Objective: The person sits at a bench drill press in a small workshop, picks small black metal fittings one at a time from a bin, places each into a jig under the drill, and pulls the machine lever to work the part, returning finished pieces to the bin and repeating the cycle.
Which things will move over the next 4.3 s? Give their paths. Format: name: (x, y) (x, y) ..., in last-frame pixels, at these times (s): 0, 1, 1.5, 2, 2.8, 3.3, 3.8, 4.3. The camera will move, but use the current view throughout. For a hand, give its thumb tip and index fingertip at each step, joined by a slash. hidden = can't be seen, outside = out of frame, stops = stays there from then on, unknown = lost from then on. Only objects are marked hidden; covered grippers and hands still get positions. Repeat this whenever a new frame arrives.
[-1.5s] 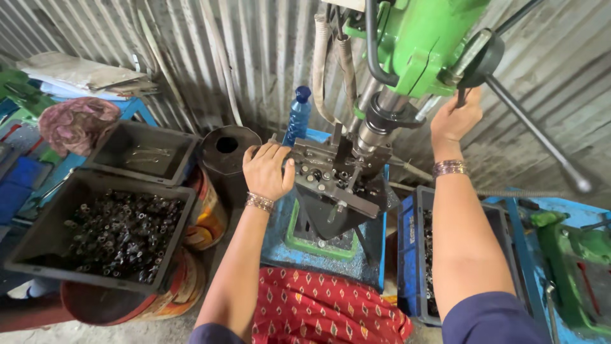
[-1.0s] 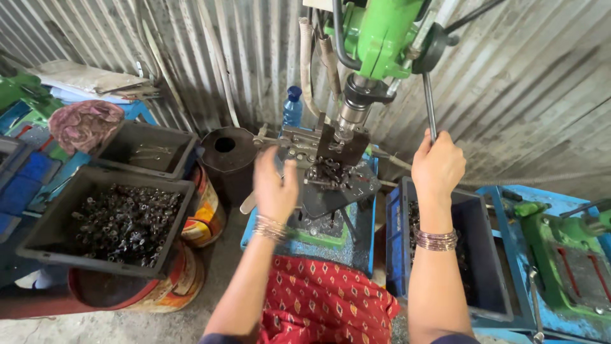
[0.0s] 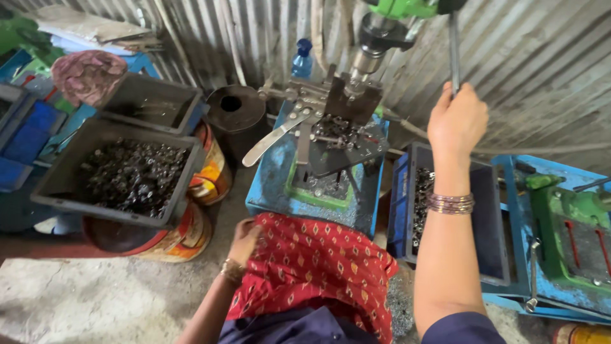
drill press feed lever: (454, 55) (460, 53) (463, 54) (462, 59) (462, 78) (458, 73) (454, 70) (453, 76)
handful of small black metal fittings: (252, 229) (218, 267) (217, 275) (218, 275) (223, 272) stops
left hand: (262, 222)/(257, 213) (228, 256)/(208, 245) (227, 265)/(206, 253) (228, 264)/(207, 253) (235, 263)/(214, 250) stops
right hand: (449, 83)/(454, 100) (454, 83)/(461, 93) (458, 84)/(466, 93) (457, 84)/(464, 94) (456, 87)/(461, 94) (452, 84)/(460, 93) (450, 86)/(457, 96) (450, 88)/(455, 99)

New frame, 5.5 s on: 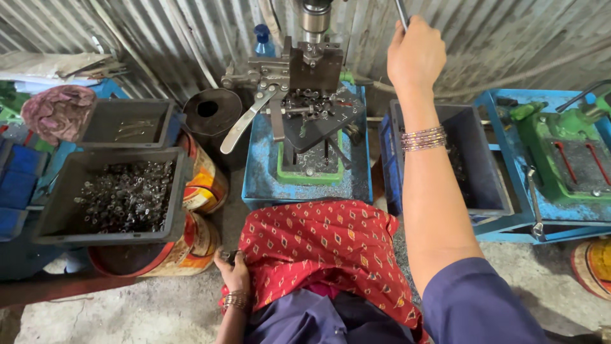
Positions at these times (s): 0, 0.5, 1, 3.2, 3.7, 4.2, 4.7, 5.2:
drill press feed lever: (402, 11) (405, 15) (404, 17) outside outside outside outside outside
handful of small black metal fittings: (229, 257) (230, 255) (230, 254) hidden hidden hidden (206, 233) (241, 219)

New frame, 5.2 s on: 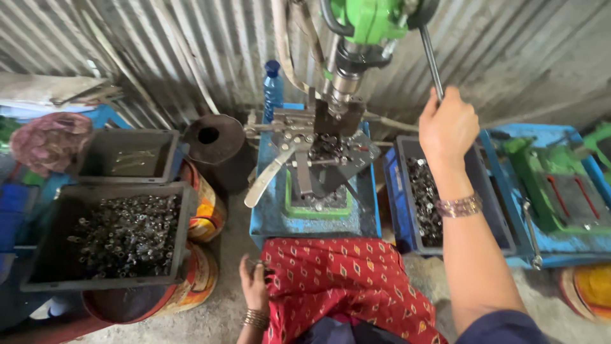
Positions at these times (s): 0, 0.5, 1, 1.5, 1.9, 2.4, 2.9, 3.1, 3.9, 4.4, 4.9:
drill press feed lever: (431, 61) (432, 63) (437, 63) (448, 81) (435, 63) (427, 64) (425, 66) (424, 66) (425, 67) (426, 68) (421, 69)
silver toggle clamp handle: (265, 180) (265, 180) (265, 180) (265, 180) (265, 180) (265, 180) (265, 180) (265, 180) (265, 180) (263, 170) (254, 143)
handful of small black metal fittings: (259, 270) (343, 211) (328, 217) hidden hidden hidden hidden hidden hidden hidden hidden
left hand: (261, 260)/(247, 246) (350, 219)/(341, 197) (333, 225)/(327, 204) (160, 225)/(131, 214) (315, 205)/(314, 195) (335, 178)/(338, 160) (336, 132)/(324, 123) (330, 129)/(314, 123) (329, 120)/(318, 116) (272, 155)/(262, 140) (282, 135)/(276, 103)
right hand: (434, 90)/(442, 102) (433, 90)/(440, 104) (437, 92)/(444, 109) (445, 105)/(446, 109) (436, 96)/(442, 111) (428, 92)/(436, 108) (428, 92)/(434, 107) (427, 93)/(434, 109) (428, 94)/(436, 110) (429, 91)/(436, 108) (423, 92)/(429, 109)

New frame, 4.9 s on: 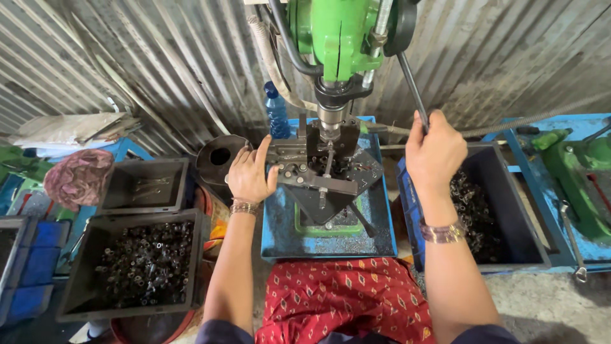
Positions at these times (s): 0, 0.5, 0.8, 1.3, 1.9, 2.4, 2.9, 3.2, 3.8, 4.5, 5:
drill press feed lever: (412, 88) (405, 75) (406, 76) (411, 73) (402, 75) (402, 75) (406, 71) (407, 71) (409, 70) (408, 66) (407, 60)
right hand: (417, 112)/(426, 128) (407, 87)/(412, 87) (407, 82)/(411, 81) (409, 81)/(413, 78) (407, 83)/(410, 78) (407, 80)/(408, 77) (409, 77)/(410, 74) (409, 76)/(410, 71) (410, 71)/(412, 70) (408, 60)/(410, 61) (409, 55)/(411, 52)

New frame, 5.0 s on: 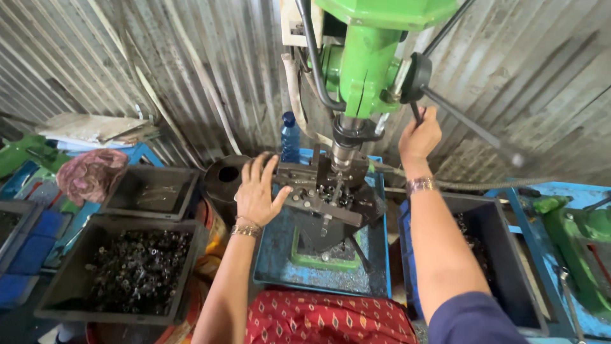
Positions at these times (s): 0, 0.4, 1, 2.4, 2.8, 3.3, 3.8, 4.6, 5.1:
drill press feed lever: (416, 113) (425, 135) (425, 133) (426, 133) (427, 135) (427, 133) (425, 122) stops
silver toggle clamp handle: (261, 195) (265, 231) (265, 231) (265, 231) (265, 231) (255, 193) (256, 195) stops
handful of small black metal fittings: hidden (337, 195) (372, 210) (342, 191) (337, 224) (244, 161) (250, 164) stops
left hand: (289, 188)/(273, 158) (317, 187)/(323, 179) (375, 208)/(370, 195) (333, 174)/(334, 170) (346, 223)/(337, 210) (250, 161)/(241, 154) (255, 160)/(248, 154) (255, 162)/(250, 157) (257, 163)/(251, 159)
right hand: (419, 108)/(421, 106) (428, 162)/(435, 173) (429, 162)/(436, 175) (429, 161)/(438, 175) (429, 161)/(438, 176) (425, 156)/(433, 173) (419, 128)/(423, 132) (421, 124)/(426, 127) (422, 121)/(424, 127)

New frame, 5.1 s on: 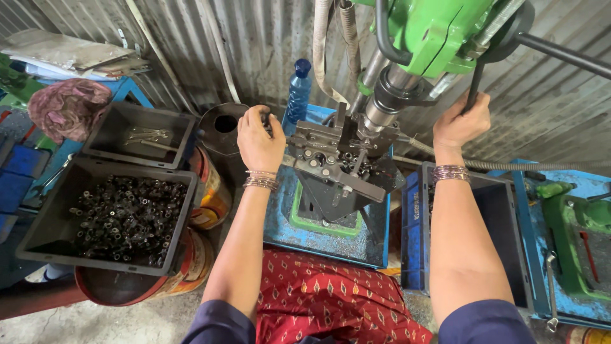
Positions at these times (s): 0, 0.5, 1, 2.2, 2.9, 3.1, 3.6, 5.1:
drill press feed lever: (474, 88) (474, 86) (474, 84) (475, 74) (481, 104) (484, 105) (490, 103) (487, 119)
silver toggle clamp handle: (265, 156) (265, 155) (264, 154) (265, 154) (274, 186) (274, 202) stops
handful of small black metal fittings: (266, 121) (266, 121) (266, 122) (267, 122) (243, 163) (357, 174) (351, 222) hidden
left hand: (272, 116)/(265, 110) (273, 116)/(266, 111) (272, 117)/(267, 113) (272, 116)/(267, 111) (263, 157)/(253, 145) (350, 166)/(347, 148) (348, 218)/(355, 204) (376, 208)/(372, 203)
right hand: (469, 88)/(469, 95) (469, 86)/(469, 91) (468, 85)/(469, 88) (473, 62)/(473, 67) (476, 137)/(482, 153) (480, 138)/(487, 157) (482, 140)/(488, 154) (480, 143)/(486, 161)

